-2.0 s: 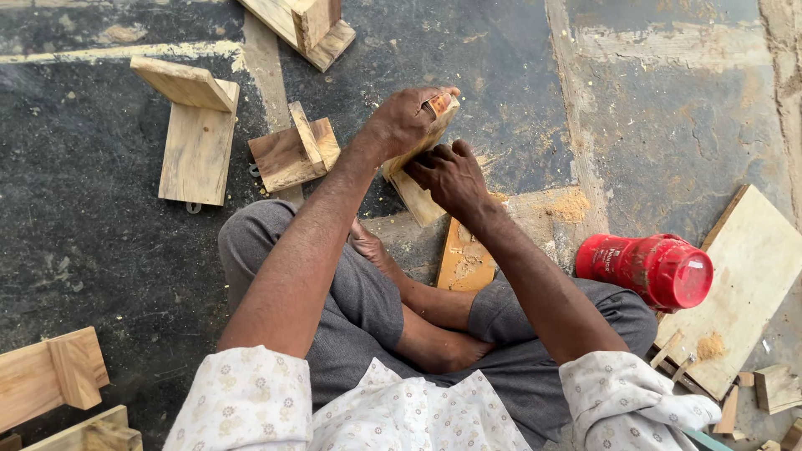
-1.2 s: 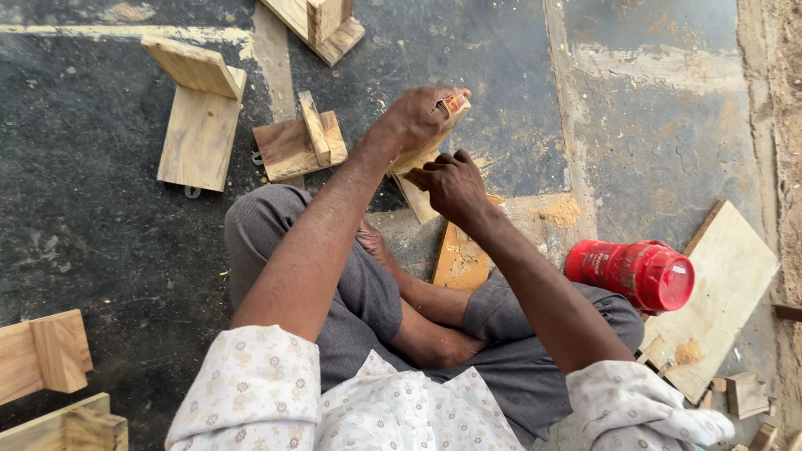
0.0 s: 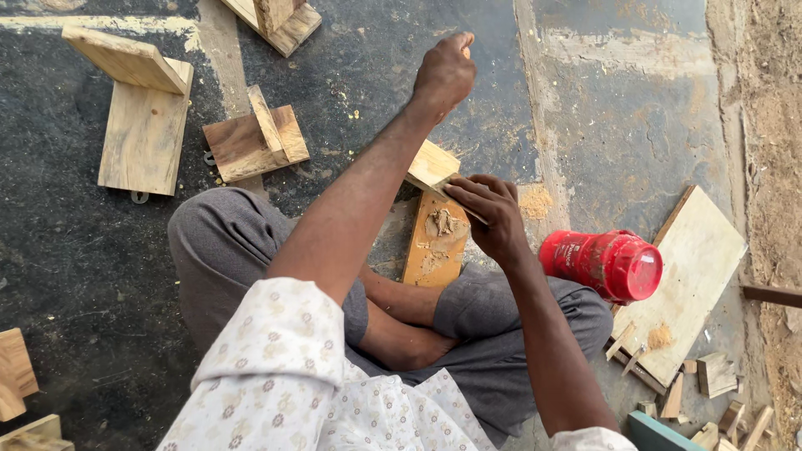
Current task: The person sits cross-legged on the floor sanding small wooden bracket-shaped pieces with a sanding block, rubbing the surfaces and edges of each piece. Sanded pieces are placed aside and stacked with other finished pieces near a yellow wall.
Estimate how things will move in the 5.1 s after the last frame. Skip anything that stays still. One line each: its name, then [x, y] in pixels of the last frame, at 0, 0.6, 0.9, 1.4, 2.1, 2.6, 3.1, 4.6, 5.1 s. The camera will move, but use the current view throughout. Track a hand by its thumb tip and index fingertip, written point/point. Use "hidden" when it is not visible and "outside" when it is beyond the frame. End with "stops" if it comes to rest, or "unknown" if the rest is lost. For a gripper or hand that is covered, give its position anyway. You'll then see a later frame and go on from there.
L-shaped pale wooden bracket: [429, 160] [420, 135] [423, 141] [412, 124] [395, 175] [397, 169] [395, 167] [377, 142] [411, 169]
flat dark metal scraper: [466, 204] [425, 150] [463, 126] [478, 170] [462, 204] [458, 186] [419, 195] hidden hidden
left hand: [466, 49]/[472, 25] [465, 24]/[457, 29] [456, 16]/[448, 24] outside/[418, 17] [326, 132]/[327, 113] [332, 126]/[333, 106] [327, 129]/[325, 110] [388, 84]/[399, 20] [412, 122]/[428, 49]
right hand: [459, 205]/[449, 187] [449, 167]/[419, 157] [467, 144]/[442, 140] [472, 191]/[457, 175] [455, 208]/[455, 188] [451, 197]/[444, 176] [438, 195]/[429, 178] [394, 191]/[378, 191] [482, 218]/[461, 227]

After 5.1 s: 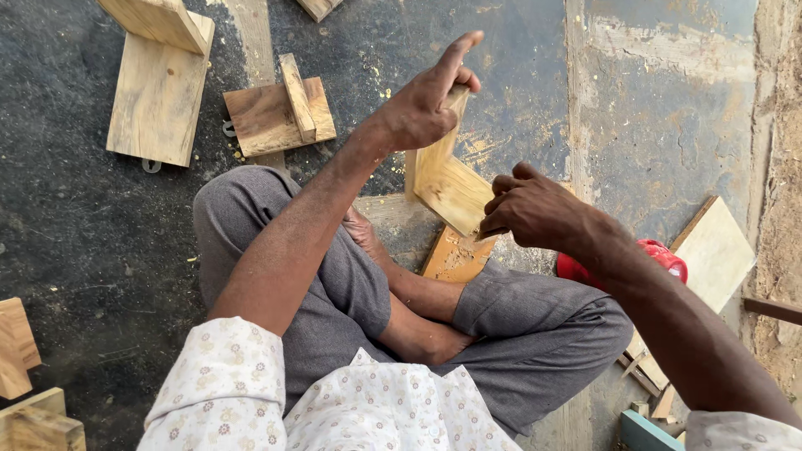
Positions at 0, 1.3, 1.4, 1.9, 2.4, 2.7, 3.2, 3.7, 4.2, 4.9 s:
L-shaped pale wooden bracket: [436, 165] [423, 163] [421, 157] [415, 151] [412, 143] [409, 143] [410, 142] [413, 145] [413, 145] [407, 135]
flat dark metal scraper: hidden hidden hidden [499, 235] hidden hidden hidden hidden [483, 247] [483, 247]
left hand: [442, 115]/[470, 38] [465, 108]/[485, 83] [467, 101]/[485, 75] [457, 96]/[473, 79] [458, 90]/[469, 72] [459, 93]/[472, 74] [459, 90]/[473, 69] [461, 89]/[475, 66] [454, 92]/[468, 73] [431, 75]/[434, 50]
right hand: [506, 223]/[482, 229] [464, 222]/[443, 222] [492, 224]/[465, 220] [495, 231]/[500, 217] [414, 209]/[393, 180] [402, 197]/[393, 165] [409, 201]/[397, 170] [434, 190]/[440, 164] [439, 243]/[372, 214] [528, 156]/[537, 130]

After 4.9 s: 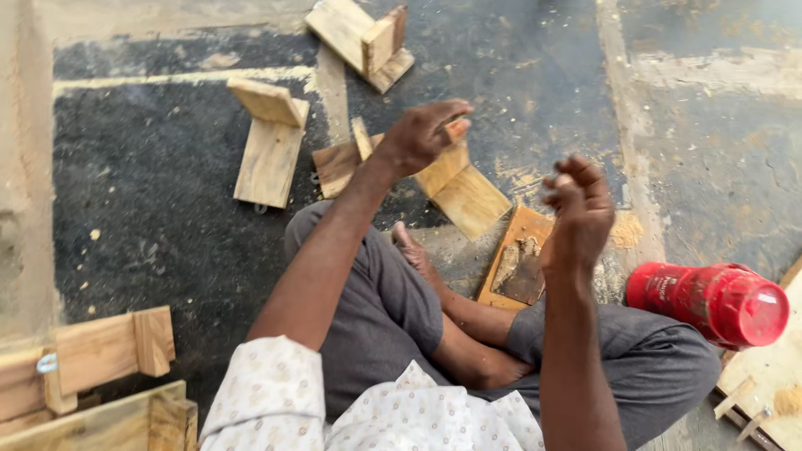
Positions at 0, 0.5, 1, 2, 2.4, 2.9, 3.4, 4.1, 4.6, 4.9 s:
L-shaped pale wooden bracket: [451, 175] [420, 182] [434, 170] [453, 203] [468, 208] [471, 207] stops
flat dark metal scraper: [526, 276] [526, 276] [526, 276] [526, 276] [526, 276] [525, 275] [525, 274] [540, 254] hidden hidden
left hand: [467, 124]/[470, 105] [385, 127]/[387, 115] [356, 134]/[362, 131] [421, 172]/[413, 143] [433, 195]/[422, 162] [454, 163]/[447, 150] [454, 167]/[451, 156] [455, 167]/[452, 153] [460, 165]/[447, 146] [461, 170]/[449, 148]
right hand: [559, 182]/[566, 159] [475, 216]/[472, 204] [536, 247]/[548, 242] [538, 222]/[550, 205] [525, 289]/[566, 281] [524, 295]/[561, 289] [523, 293]/[565, 287] [576, 283]/[563, 269] [500, 223]/[490, 212] [484, 228]/[477, 229]

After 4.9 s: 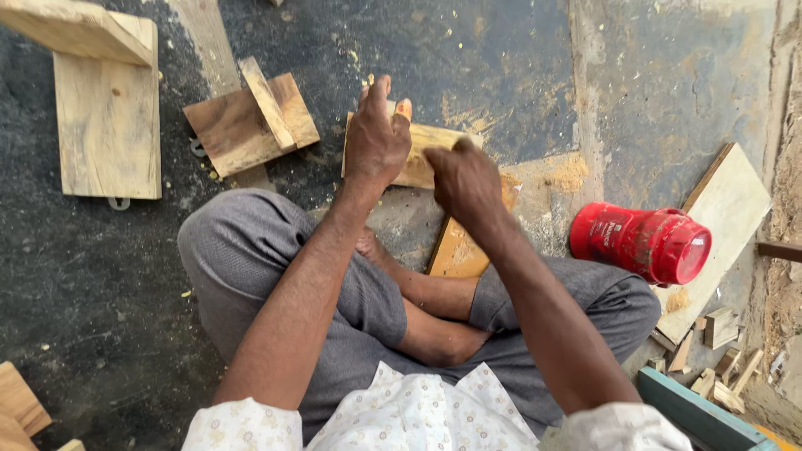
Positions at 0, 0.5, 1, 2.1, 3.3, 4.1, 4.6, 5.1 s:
L-shaped pale wooden bracket: [417, 153] [415, 145] [416, 138] [420, 172] [423, 153] [420, 155] [425, 150] [441, 159]
flat dark metal scraper: hidden hidden hidden hidden hidden hidden [634, 229] [616, 176]
left hand: [402, 111]/[384, 80] [395, 88]/[390, 75] [399, 90]/[396, 78] [398, 88]/[394, 78] [402, 86]/[394, 75] [397, 83]/[385, 75] [399, 98]/[373, 97] [395, 105]/[346, 85]
right hand: [431, 182]/[422, 182] [423, 169]/[414, 164] [427, 164]/[416, 162] [410, 155]/[403, 158] [463, 183]/[466, 181] [474, 148]/[468, 155] [621, 205]/[625, 178] [587, 152]/[583, 121]

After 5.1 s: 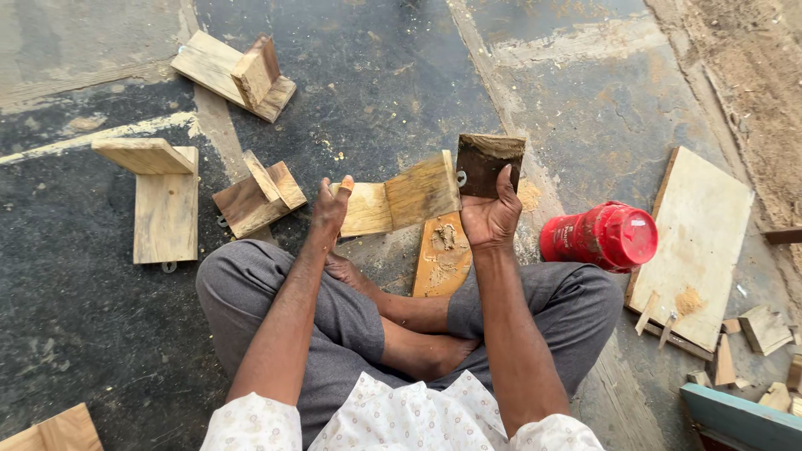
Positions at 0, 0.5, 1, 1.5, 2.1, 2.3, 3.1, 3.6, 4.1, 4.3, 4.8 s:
L-shaped pale wooden bracket: [399, 200] [347, 205] [337, 215] [318, 214] [345, 230] [350, 239] [337, 247] [354, 243] stops
flat dark metal scraper: [489, 165] [471, 209] [384, 232] [409, 234] [442, 237] [395, 237] [352, 216] [424, 213] [411, 219] [392, 222] [371, 218]
left hand: [355, 168]/[323, 165] [316, 169]/[320, 160] [313, 177]/[307, 172] [281, 184]/[288, 181] [281, 189]/[296, 183] [290, 218]/[302, 211] [291, 232]/[299, 220] [291, 233]/[296, 221] [290, 235]/[294, 222] [290, 232]/[294, 220] [294, 229]/[299, 217]
right hand: [506, 167]/[499, 147] [489, 210]/[477, 193] [387, 240]/[385, 227] [339, 251]/[331, 243] [444, 239]/[443, 226] [403, 248]/[392, 224] [375, 239]/[353, 218] [430, 218]/[408, 197] [419, 231]/[394, 213] [417, 241]/[391, 221] [399, 242]/[372, 224]

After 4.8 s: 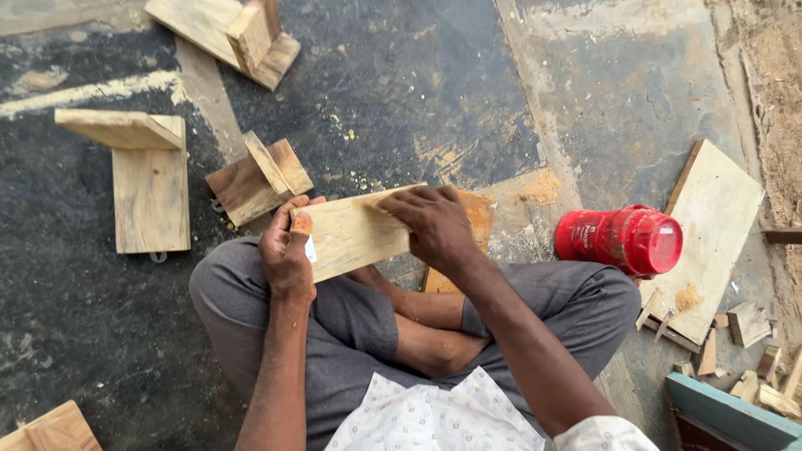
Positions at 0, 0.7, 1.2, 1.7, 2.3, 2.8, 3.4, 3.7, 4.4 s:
L-shaped pale wooden bracket: [363, 233] [357, 231] [370, 228] [367, 230] [364, 230] [364, 225] [352, 235] [347, 236] [367, 225]
flat dark metal scraper: [383, 204] [379, 187] [502, 229] [490, 235] [430, 180] [398, 202] [347, 210] [324, 207] [378, 204]
orange board with putty: [471, 228] [471, 228] [471, 228] [449, 237] [426, 183] [417, 169] stops
left hand: [301, 215]/[305, 200] [295, 212]/[316, 193] [290, 208]/[309, 192] [286, 212]/[303, 196] [282, 215]/[299, 199] [285, 208]/[308, 193] [284, 208]/[315, 190] [290, 207]/[321, 187] [289, 207]/[323, 187]
right hand: [412, 232]/[385, 212] [385, 198]/[370, 192] [508, 222]/[499, 210] [500, 224]/[492, 220] [460, 179]/[436, 179] [421, 212]/[398, 187] [383, 227]/[358, 212] [363, 229]/[337, 203] [379, 223]/[358, 206]

